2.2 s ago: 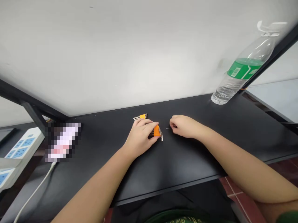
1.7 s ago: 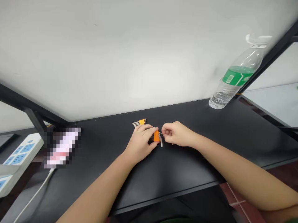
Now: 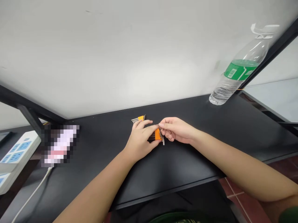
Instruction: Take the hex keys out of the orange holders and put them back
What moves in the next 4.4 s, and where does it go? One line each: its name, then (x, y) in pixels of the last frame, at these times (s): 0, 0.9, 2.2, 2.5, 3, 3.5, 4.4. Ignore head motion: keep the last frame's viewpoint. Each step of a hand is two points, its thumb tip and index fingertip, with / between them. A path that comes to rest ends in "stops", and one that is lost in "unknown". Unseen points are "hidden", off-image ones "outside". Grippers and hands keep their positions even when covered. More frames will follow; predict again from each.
orange hex key holder: (158, 134) (157, 134) (157, 135) (156, 133) (154, 130) (156, 131) (171, 116)
orange hex key holder: (141, 118) (141, 118) (141, 118) (141, 118) (141, 118) (141, 118) (146, 125)
left hand: (157, 138)/(159, 128) (156, 136)/(160, 128) (157, 138)/(158, 128) (156, 136)/(157, 127) (154, 135)/(155, 125) (156, 136)/(158, 124) (147, 129)/(148, 119)
right hand: (159, 124)/(163, 128) (159, 130)/(162, 131) (163, 130)/(157, 133) (162, 134)/(155, 134) (163, 137)/(151, 130) (156, 136)/(156, 131) (169, 121)/(165, 118)

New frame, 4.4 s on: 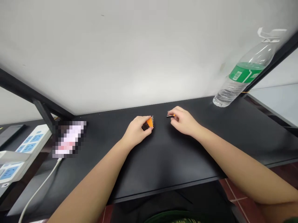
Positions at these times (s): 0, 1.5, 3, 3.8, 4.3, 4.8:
orange hex key holder: (150, 123) (159, 128) (150, 123) (151, 124) (156, 126) (152, 124)
bunch of large hex keys: hidden (162, 125) (166, 120) (165, 124) stops
bunch of small hex keys: hidden hidden (149, 128) (150, 129) (159, 128) (160, 124)
left hand: (151, 127)/(152, 118) (161, 136)/(161, 123) (152, 130)/(151, 120) (153, 130)/(153, 120) (158, 134)/(158, 122) (153, 131)/(154, 121)
right hand: (172, 120)/(169, 117) (164, 124)/(164, 122) (170, 119)/(171, 119) (171, 124)/(169, 124) (159, 132)/(160, 135) (161, 123)/(167, 128)

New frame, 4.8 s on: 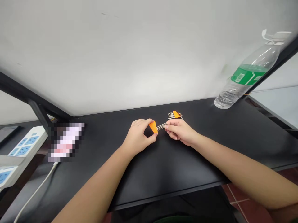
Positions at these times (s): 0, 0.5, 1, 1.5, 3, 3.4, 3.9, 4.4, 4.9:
orange hex key holder: (153, 127) (146, 125) (147, 124) (147, 124) (149, 124) stops
bunch of small hex keys: (162, 126) (164, 130) (166, 132) (165, 134) (163, 133) (166, 130) (167, 127) stops
left hand: (155, 133)/(155, 123) (148, 130)/(148, 121) (148, 130)/(148, 121) (149, 130)/(149, 121) (151, 130)/(150, 121) stops
right hand: (163, 125)/(169, 130) (168, 128)/(172, 134) (172, 129)/(177, 134) (172, 130)/(171, 132) (168, 130)/(168, 133) (172, 128)/(169, 123) (173, 128)/(168, 125) (172, 128)/(172, 131) (176, 122)/(171, 123)

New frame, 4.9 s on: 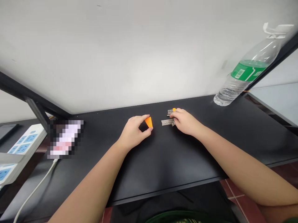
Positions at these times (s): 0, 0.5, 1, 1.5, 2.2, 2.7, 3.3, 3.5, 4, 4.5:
orange hex key holder: (149, 122) (152, 125) (152, 125) (153, 126) (159, 130) (156, 128) (156, 127) (154, 126) (154, 126) (158, 128)
silver hex key: hidden (174, 120) (162, 120) (162, 120) (162, 124) (159, 122) (158, 122) hidden hidden hidden
left hand: (150, 128)/(150, 117) (153, 131)/(153, 119) (153, 131)/(155, 120) (154, 132)/(155, 121) (159, 136)/(162, 125) (157, 134)/(159, 122) (156, 133)/(158, 121) (155, 131)/(156, 120) (156, 132)/(156, 120) (159, 135)/(161, 123)
right hand: (175, 120)/(171, 120) (181, 121)/(181, 120) (172, 119)/(168, 122) (174, 118)/(166, 122) (165, 125)/(161, 126) (176, 120)/(175, 124) (180, 123)/(180, 122) (175, 121)/(174, 122) (172, 121)/(169, 125) (170, 124)/(166, 127)

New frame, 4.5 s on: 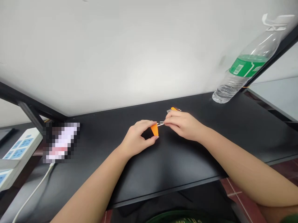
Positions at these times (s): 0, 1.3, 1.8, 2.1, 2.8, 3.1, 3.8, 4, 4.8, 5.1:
silver hex key: hidden hidden (166, 122) (168, 120) (159, 121) (160, 123) (160, 127) hidden hidden hidden
silver hex key: hidden hidden hidden hidden hidden hidden hidden (166, 123) (169, 121) (173, 120)
left hand: (156, 136)/(157, 124) (157, 136)/(158, 124) (156, 136)/(158, 123) (156, 136)/(158, 124) (153, 132)/(153, 120) (154, 133)/(154, 121) (157, 135)/(158, 123) (155, 134)/(156, 122) stops
right hand: (167, 124)/(163, 127) (161, 128)/(159, 129) (173, 120)/(172, 121) (176, 121)/(175, 123) (170, 119)/(165, 124) (170, 121)/(165, 125) (166, 126)/(166, 128) (175, 120)/(174, 122) (177, 121)/(176, 123) (180, 123)/(180, 123)

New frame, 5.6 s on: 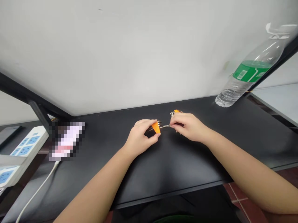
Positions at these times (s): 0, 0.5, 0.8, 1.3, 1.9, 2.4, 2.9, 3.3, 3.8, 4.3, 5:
right hand: (172, 125)/(173, 129) (172, 127)/(169, 131) (168, 132)/(164, 135) (177, 123)/(175, 125) (176, 123)/(175, 126) (177, 124)/(176, 127) (174, 128)/(174, 130) (170, 128)/(168, 131) (167, 135)/(163, 137) (169, 128)/(171, 129) (178, 127)/(178, 129)

